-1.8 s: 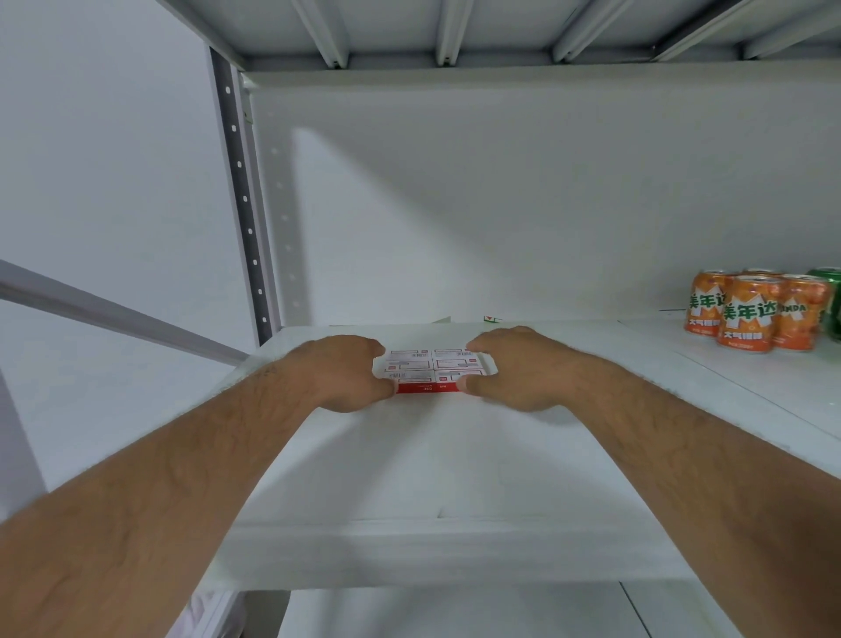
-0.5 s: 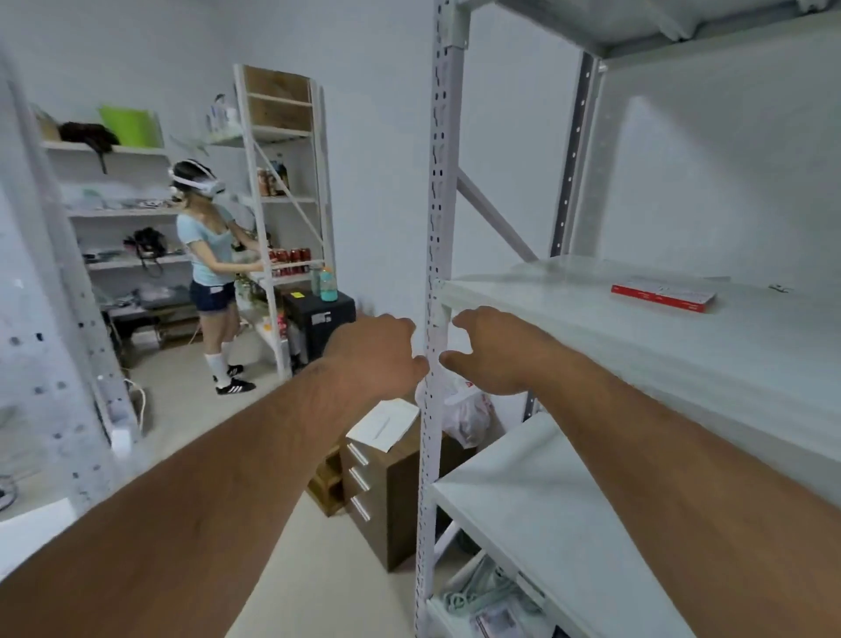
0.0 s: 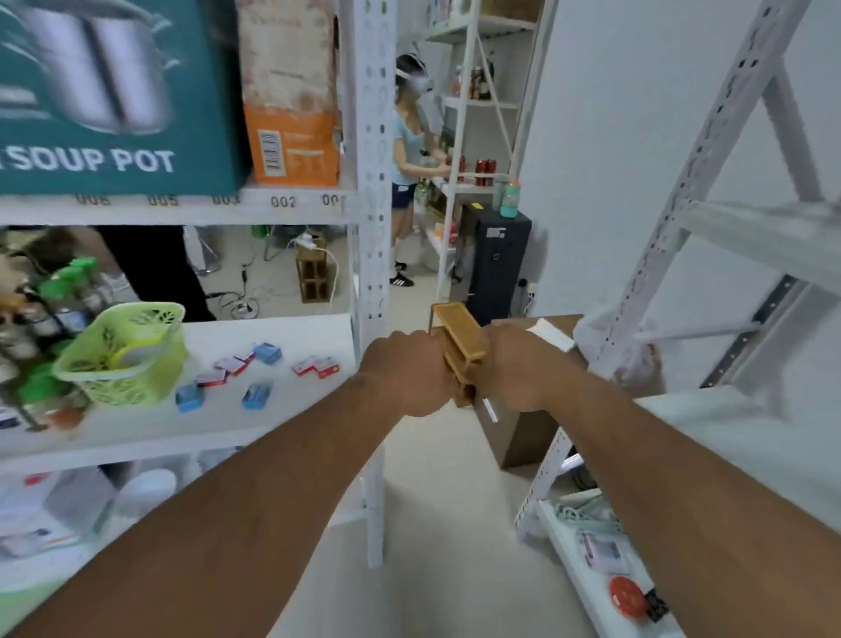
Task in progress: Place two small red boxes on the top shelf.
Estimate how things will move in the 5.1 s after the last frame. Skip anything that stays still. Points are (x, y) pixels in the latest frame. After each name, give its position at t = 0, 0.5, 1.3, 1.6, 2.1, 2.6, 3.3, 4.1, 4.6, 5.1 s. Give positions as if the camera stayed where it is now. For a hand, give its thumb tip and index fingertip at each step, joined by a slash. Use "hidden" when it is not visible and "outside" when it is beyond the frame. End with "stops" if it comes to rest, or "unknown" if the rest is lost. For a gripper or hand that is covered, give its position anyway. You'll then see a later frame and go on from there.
small red and white box: (210, 378) (210, 378) (210, 378) (210, 378) (210, 378) (210, 378) (218, 371) (218, 370) (226, 351) (270, 348)
small red and white box: (231, 366) (231, 366) (231, 366) (231, 366) (231, 366) (231, 366) (231, 366) (237, 355) (261, 339) (319, 354)
left hand: (455, 370)/(440, 353) (320, 455)/(301, 431) (215, 447)/(199, 430) (185, 431)/(174, 416) (189, 406)/(179, 392) (198, 378)/(186, 365) (201, 377)/(203, 366) (190, 378)/(197, 364) (197, 346)/(204, 344) (244, 347)/(252, 338)
right hand: (463, 365)/(490, 372) (331, 441)/(347, 405) (270, 430)/(286, 405) (244, 417)/(272, 393) (250, 394)/(271, 376) (244, 365)/(261, 351) (219, 359)/(239, 357) (239, 362)/(250, 354) (265, 347)/(276, 340) (318, 367)/(332, 366)

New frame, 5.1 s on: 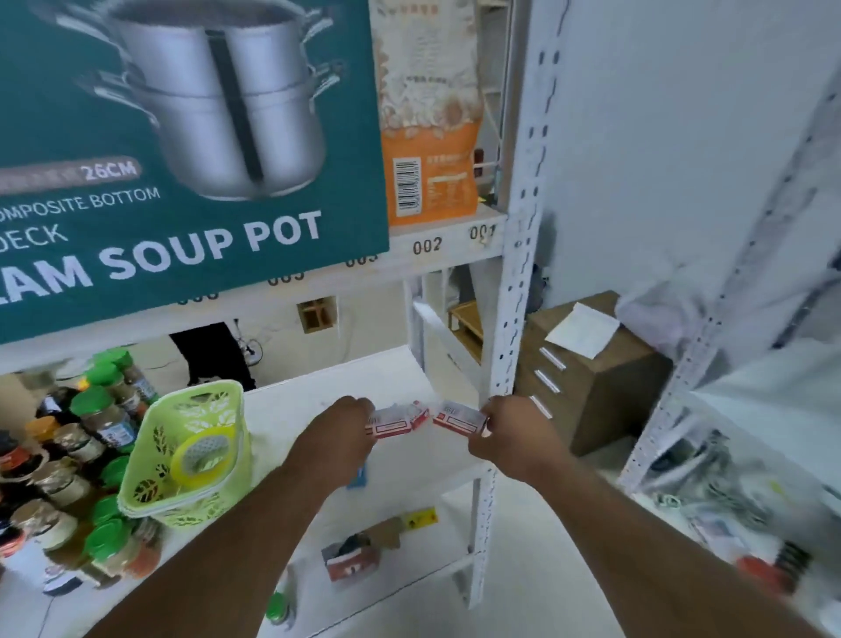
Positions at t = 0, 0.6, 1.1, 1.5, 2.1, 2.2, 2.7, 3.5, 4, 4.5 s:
small red and white box: (389, 422) (707, 444) outside outside outside outside outside outside outside outside
small red and white box: (459, 418) outside outside outside outside outside outside outside stops
left hand: (371, 433)/(371, 417) (694, 452)/(696, 412) outside outside outside outside outside outside outside outside
right hand: (471, 437)/(484, 431) outside outside outside outside outside outside outside outside outside

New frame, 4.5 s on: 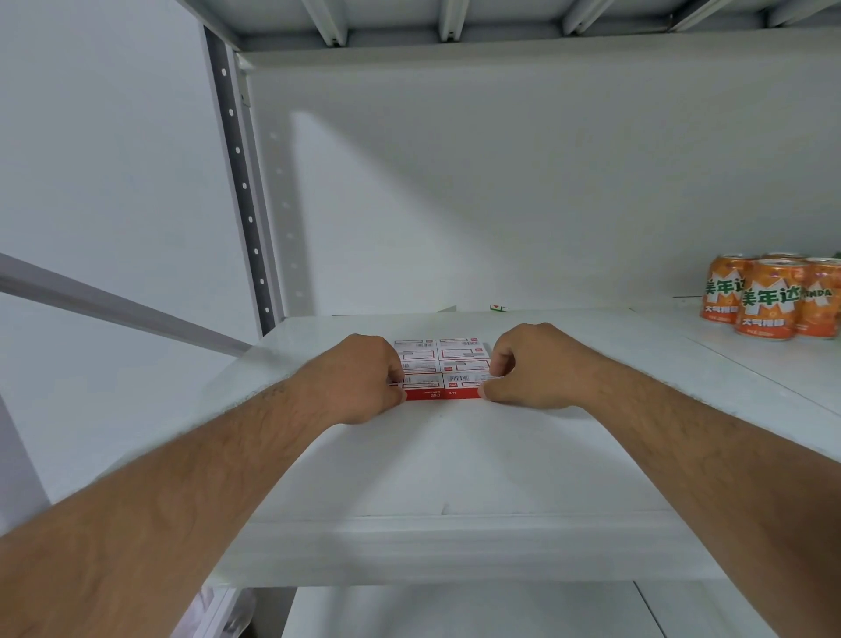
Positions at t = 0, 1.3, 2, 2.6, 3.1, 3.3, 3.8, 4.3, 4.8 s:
small red and white box: (420, 385) hidden (462, 449) stops
small red and white box: (465, 384) hidden (586, 496) stops
left hand: (403, 386)/(400, 385) (346, 471)/(305, 393) unknown
right hand: (485, 389)/(499, 384) (374, 479)/(391, 421) unknown

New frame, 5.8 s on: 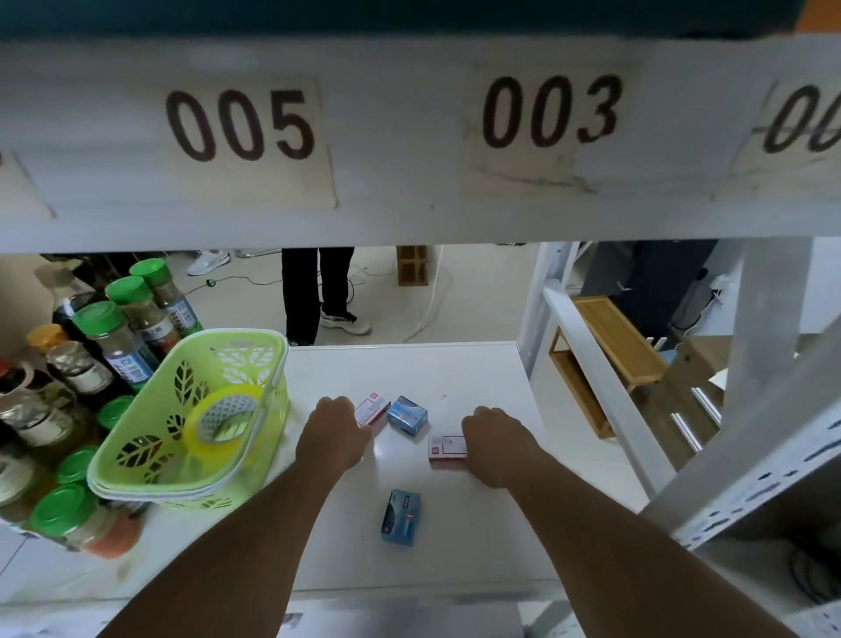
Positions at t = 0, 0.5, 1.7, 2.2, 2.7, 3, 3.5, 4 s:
left hand: (370, 425)/(349, 417) (353, 445)/(347, 423) unknown

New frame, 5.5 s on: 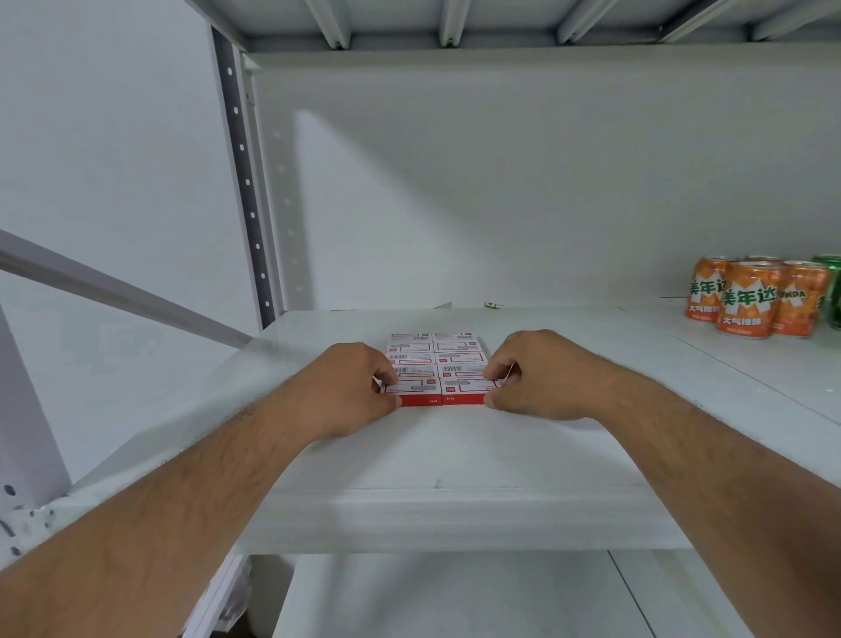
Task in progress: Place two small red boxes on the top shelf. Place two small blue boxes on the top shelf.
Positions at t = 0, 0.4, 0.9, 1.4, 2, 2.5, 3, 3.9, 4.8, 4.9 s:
left hand: (402, 394)/(398, 384) (410, 392)/(403, 342) (400, 435)/(363, 368) outside unknown
right hand: (485, 395)/(484, 382) (462, 389)/(468, 339) (448, 438)/(447, 376) outside unknown

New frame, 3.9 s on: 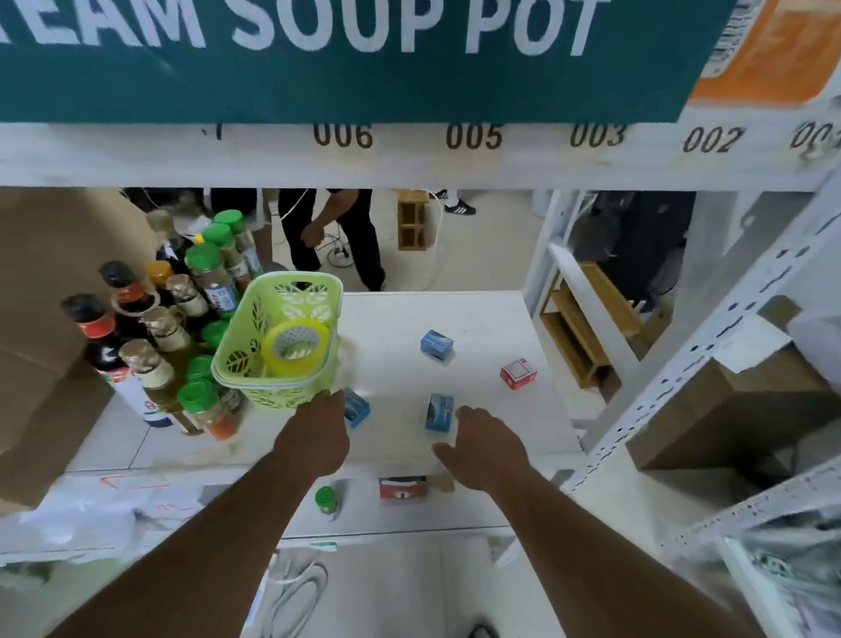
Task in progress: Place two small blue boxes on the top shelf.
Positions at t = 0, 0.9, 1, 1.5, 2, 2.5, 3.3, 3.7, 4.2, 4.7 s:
small blue box: (353, 408) (380, 412) (381, 411) (429, 382) (562, 438) outside hidden hidden hidden hidden
small blue box: (440, 412) (437, 402) (438, 402) (488, 393) (651, 491) outside hidden hidden hidden hidden
left hand: (341, 428)/(340, 389) (375, 420)/(370, 402) (378, 420)/(372, 403) (426, 395)/(425, 372) (549, 448)/(561, 423) outside unknown
right hand: (435, 438)/(458, 416) (436, 413)/(450, 401) (440, 414)/(451, 402) (485, 412)/(494, 393) (652, 519)/(662, 490) outside unknown

